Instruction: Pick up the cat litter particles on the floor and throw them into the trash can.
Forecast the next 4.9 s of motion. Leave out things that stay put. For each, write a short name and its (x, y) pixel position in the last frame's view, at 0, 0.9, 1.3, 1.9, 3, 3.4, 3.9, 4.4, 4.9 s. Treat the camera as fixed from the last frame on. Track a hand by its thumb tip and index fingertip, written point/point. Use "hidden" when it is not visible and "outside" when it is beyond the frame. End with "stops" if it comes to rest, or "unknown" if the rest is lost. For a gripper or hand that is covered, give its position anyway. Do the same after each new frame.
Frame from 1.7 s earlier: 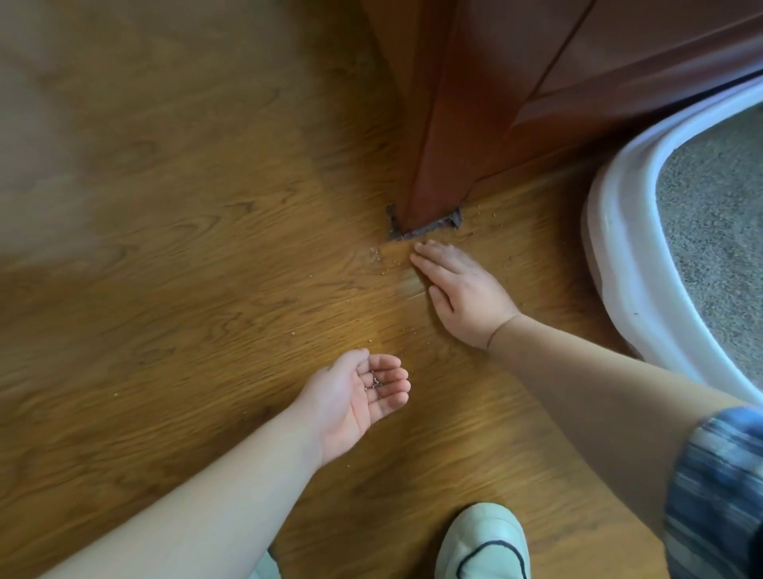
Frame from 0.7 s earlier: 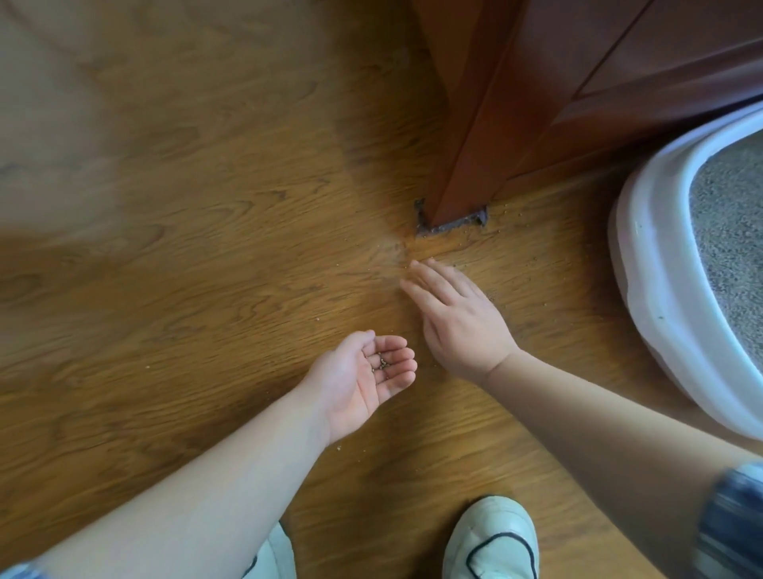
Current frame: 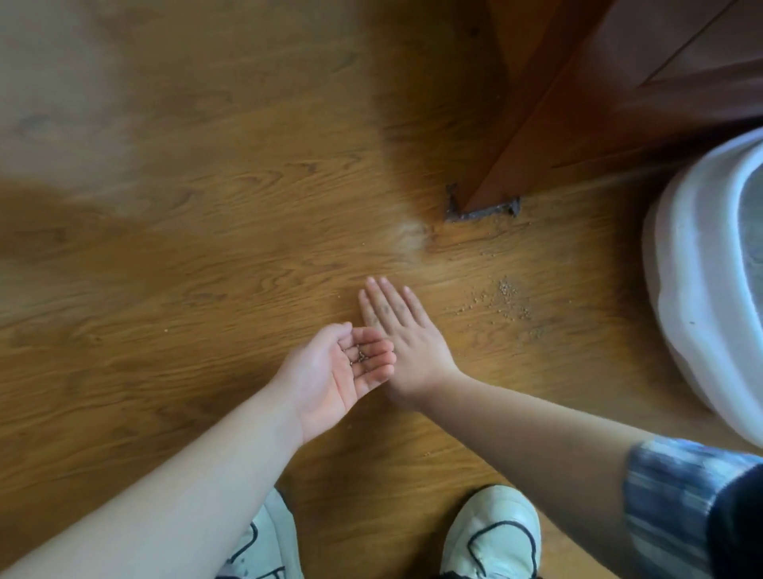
handful of gray cat litter granules: (361, 356) (430, 348) (426, 350) (453, 354) (443, 342) (438, 349) (431, 349) stops
loose gray cat litter granules: (503, 298) (521, 302) (532, 299) (532, 299) (509, 283) (514, 288) (520, 295) (527, 302) (527, 302)
left hand: (356, 326)/(385, 336) (430, 316)/(462, 333) (425, 318)/(456, 333) (449, 322)/(481, 338) (440, 311)/(471, 327) (433, 320)/(464, 334) (428, 320)/(459, 333) stops
right hand: (371, 344)/(371, 293) (436, 354)/(436, 309) (430, 411)/(422, 368) (578, 336)/(598, 298) (521, 298)/(493, 279) (491, 267)/(478, 230) (467, 267)/(457, 229) (461, 343)/(468, 295) (441, 317)/(456, 269)

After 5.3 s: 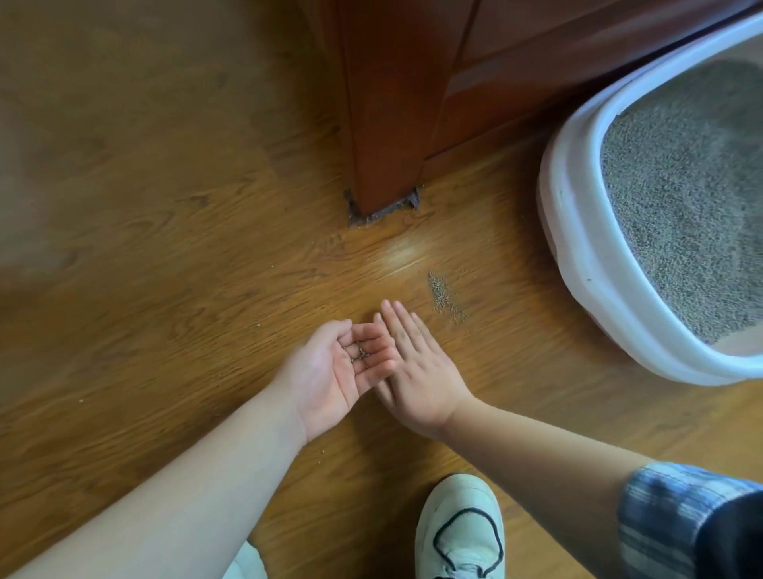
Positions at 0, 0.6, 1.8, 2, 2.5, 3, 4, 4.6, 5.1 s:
handful of gray cat litter granules: (360, 353) (376, 362) (361, 355) (381, 347) (387, 342) (395, 333) (393, 315) (385, 331) (384, 334)
left hand: (354, 321)/(386, 332) (369, 333)/(401, 344) (354, 324)/(387, 335) (375, 318)/(408, 329) (379, 318)/(410, 324) (387, 312)/(417, 316) (381, 301)/(410, 302) (373, 311)/(404, 313) (373, 313)/(404, 314)
right hand: (372, 369)/(382, 316) (428, 348)/(441, 300) (385, 338)/(395, 288) (424, 333)/(417, 294) (446, 297)/(429, 264) (448, 291)/(436, 292) (448, 318)/(418, 304) (485, 301)/(473, 273) (459, 319)/(457, 256)

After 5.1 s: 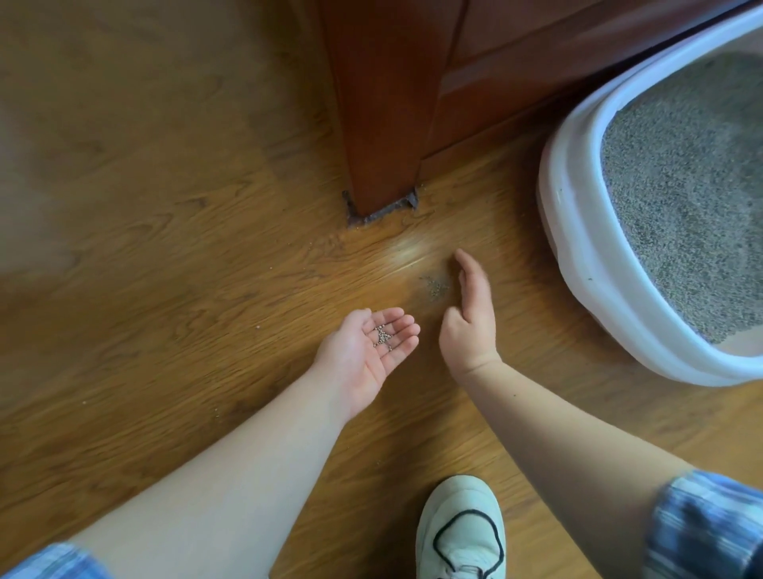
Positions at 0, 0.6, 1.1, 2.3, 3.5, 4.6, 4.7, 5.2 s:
handful of gray cat litter granules: (383, 335) (389, 332) (393, 332) (383, 336) (359, 346) (211, 336) (234, 329) (335, 314)
loose gray cat litter granules: (435, 285) (436, 290) (425, 289) (416, 293) (422, 290) stops
left hand: (371, 314)/(402, 315) (378, 311)/(410, 313) (385, 315)/(413, 317) (372, 317)/(400, 318) (348, 326)/(377, 323) (193, 318)/(219, 301) (217, 308)/(244, 293) (325, 292)/(354, 284)
right hand: (458, 319)/(456, 256) (443, 305)/(436, 271) (444, 295)/(429, 290) (433, 297)/(418, 297) (473, 300)/(445, 269) (243, 301)/(249, 252) (269, 296)/(279, 249) (387, 289)/(404, 246)

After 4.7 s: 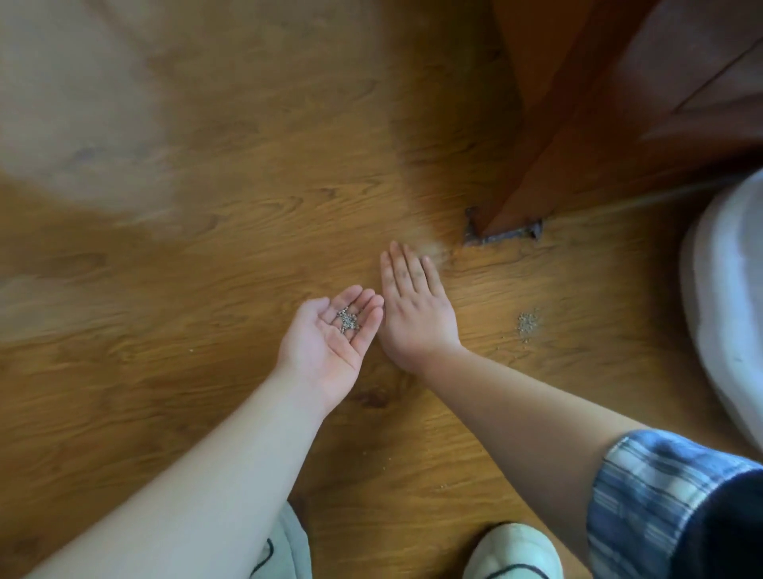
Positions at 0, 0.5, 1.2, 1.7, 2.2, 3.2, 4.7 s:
handful of gray cat litter granules: (347, 320) (444, 329) (459, 331) (472, 330) (461, 349) (436, 347) (439, 347)
left hand: (336, 297)/(364, 289) (438, 305)/(470, 304) (451, 307)/(485, 307) (465, 305)/(499, 305) (453, 323)/(488, 325) (428, 324)/(459, 323) (433, 321)/(465, 325)
right hand: (377, 295)/(393, 252) (492, 315)/(518, 276) (510, 312)/(518, 280) (518, 325)/(515, 291) (522, 341)/(516, 298) (499, 354)/(487, 301) (496, 366)/(474, 331)

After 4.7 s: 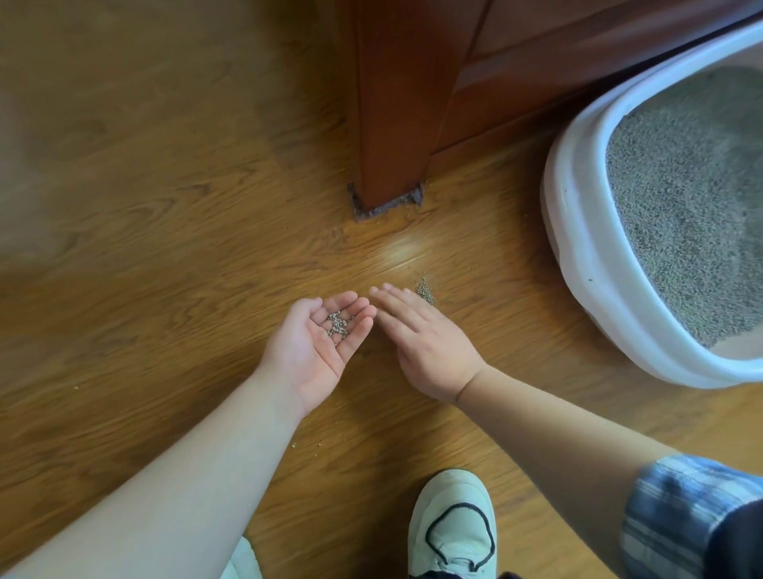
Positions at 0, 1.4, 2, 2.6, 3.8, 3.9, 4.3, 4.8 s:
handful of gray cat litter granules: (337, 324) (363, 323) (357, 332) (373, 329) (367, 333) (364, 334) (351, 339) (358, 344)
left hand: (328, 300)/(359, 298) (359, 309)/(369, 317) (347, 315)/(379, 312) (367, 306)/(394, 307) (356, 315)/(382, 316) (359, 318)/(379, 318) (341, 320)/(371, 317) (348, 323)/(379, 323)
right hand: (401, 331)/(375, 302) (374, 332)/(355, 317) (428, 296)/(417, 288) (390, 324)/(371, 320) (399, 319)/(387, 315) (376, 337)/(358, 333) (435, 303)/(417, 272) (424, 305)/(414, 295)

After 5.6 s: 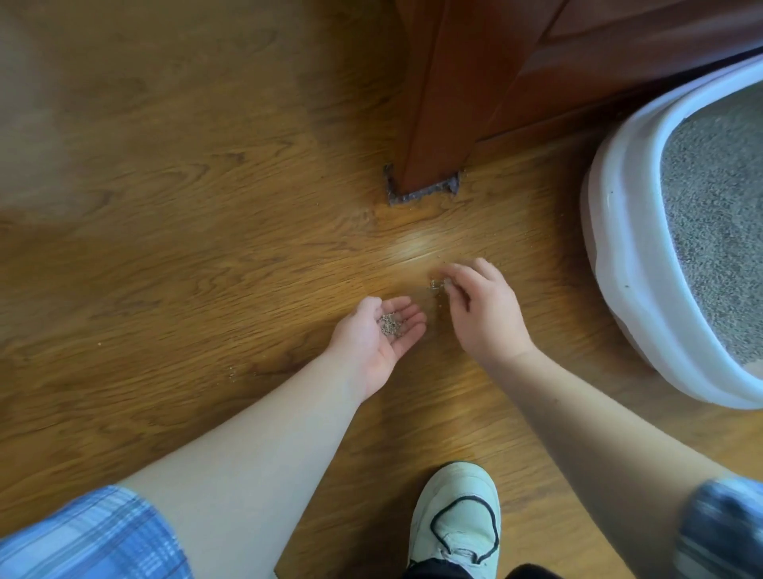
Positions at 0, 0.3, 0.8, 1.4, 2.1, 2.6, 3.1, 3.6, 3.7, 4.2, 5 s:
handful of gray cat litter granules: (390, 324) (385, 325) (387, 325) (365, 332) (361, 328) (360, 322) (373, 326) (382, 331) (382, 332) (393, 333) (399, 318)
loose gray cat litter granules: (438, 286) (433, 294) hidden hidden (453, 287) (453, 287) (454, 280) (453, 282) (453, 279) (452, 278) (447, 279)
left hand: (380, 304)/(409, 305) (375, 304)/(407, 306) (380, 304)/(409, 308) (357, 309)/(384, 312) (355, 302)/(383, 306) (354, 299)/(381, 301) (368, 301)/(396, 305) (376, 307)/(405, 310) (375, 306)/(404, 310) (386, 310)/(414, 314) (389, 300)/(420, 301)
right hand: (453, 285)/(441, 269) (439, 293)/(435, 286) (439, 294)/(434, 290) (419, 307)/(395, 275) (420, 361)/(425, 309) (402, 407)/(407, 355) (422, 342)/(437, 294) (432, 349)/(452, 303) (434, 336)/(453, 291) (446, 298)/(467, 277) (456, 277)/(461, 285)

